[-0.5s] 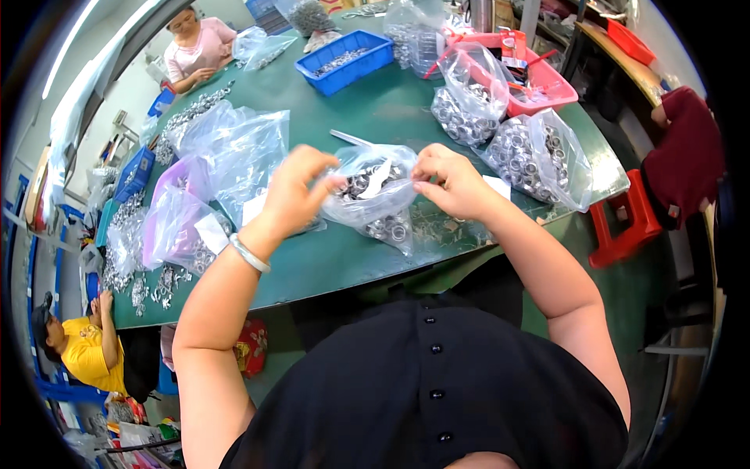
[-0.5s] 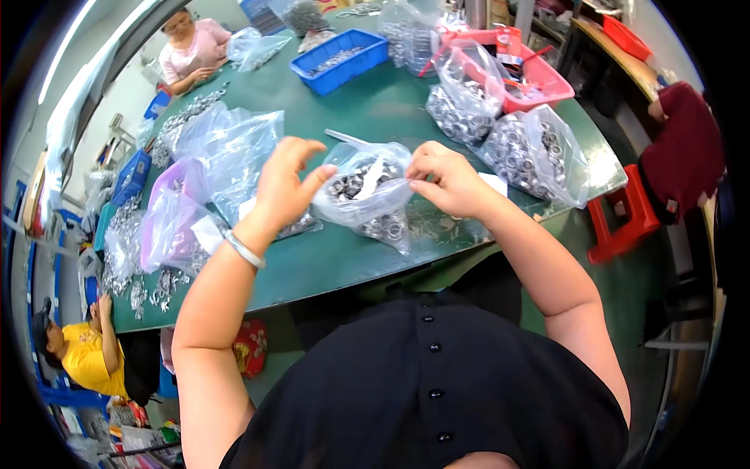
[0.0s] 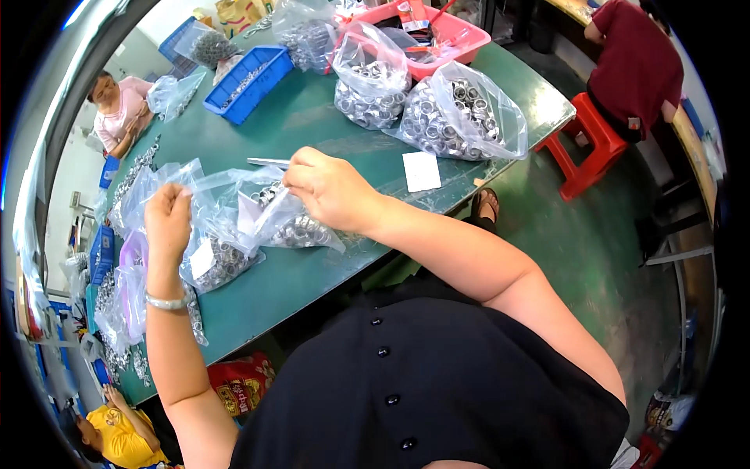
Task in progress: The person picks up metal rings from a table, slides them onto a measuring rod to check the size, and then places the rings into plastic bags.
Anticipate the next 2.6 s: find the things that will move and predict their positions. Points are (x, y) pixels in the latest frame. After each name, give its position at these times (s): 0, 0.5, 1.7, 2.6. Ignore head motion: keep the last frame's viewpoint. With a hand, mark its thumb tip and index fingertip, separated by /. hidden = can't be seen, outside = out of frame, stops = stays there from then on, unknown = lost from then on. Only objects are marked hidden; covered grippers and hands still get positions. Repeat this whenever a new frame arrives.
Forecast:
clear plastic bag of metal rings: (277, 211) (256, 226) (223, 232) (223, 232)
silver metal ring: hidden (384, 207) (323, 240) (265, 224)
tapered metal measuring rod: (281, 163) (281, 163) (289, 166) (339, 238)
left hand: (184, 193)/(187, 196) (184, 211)/(177, 197) (292, 254)/(298, 233) (248, 249)/(236, 228)
right hand: (294, 195)/(287, 187) (410, 209)/(410, 191) (330, 174)/(330, 160) (424, 253)/(425, 237)

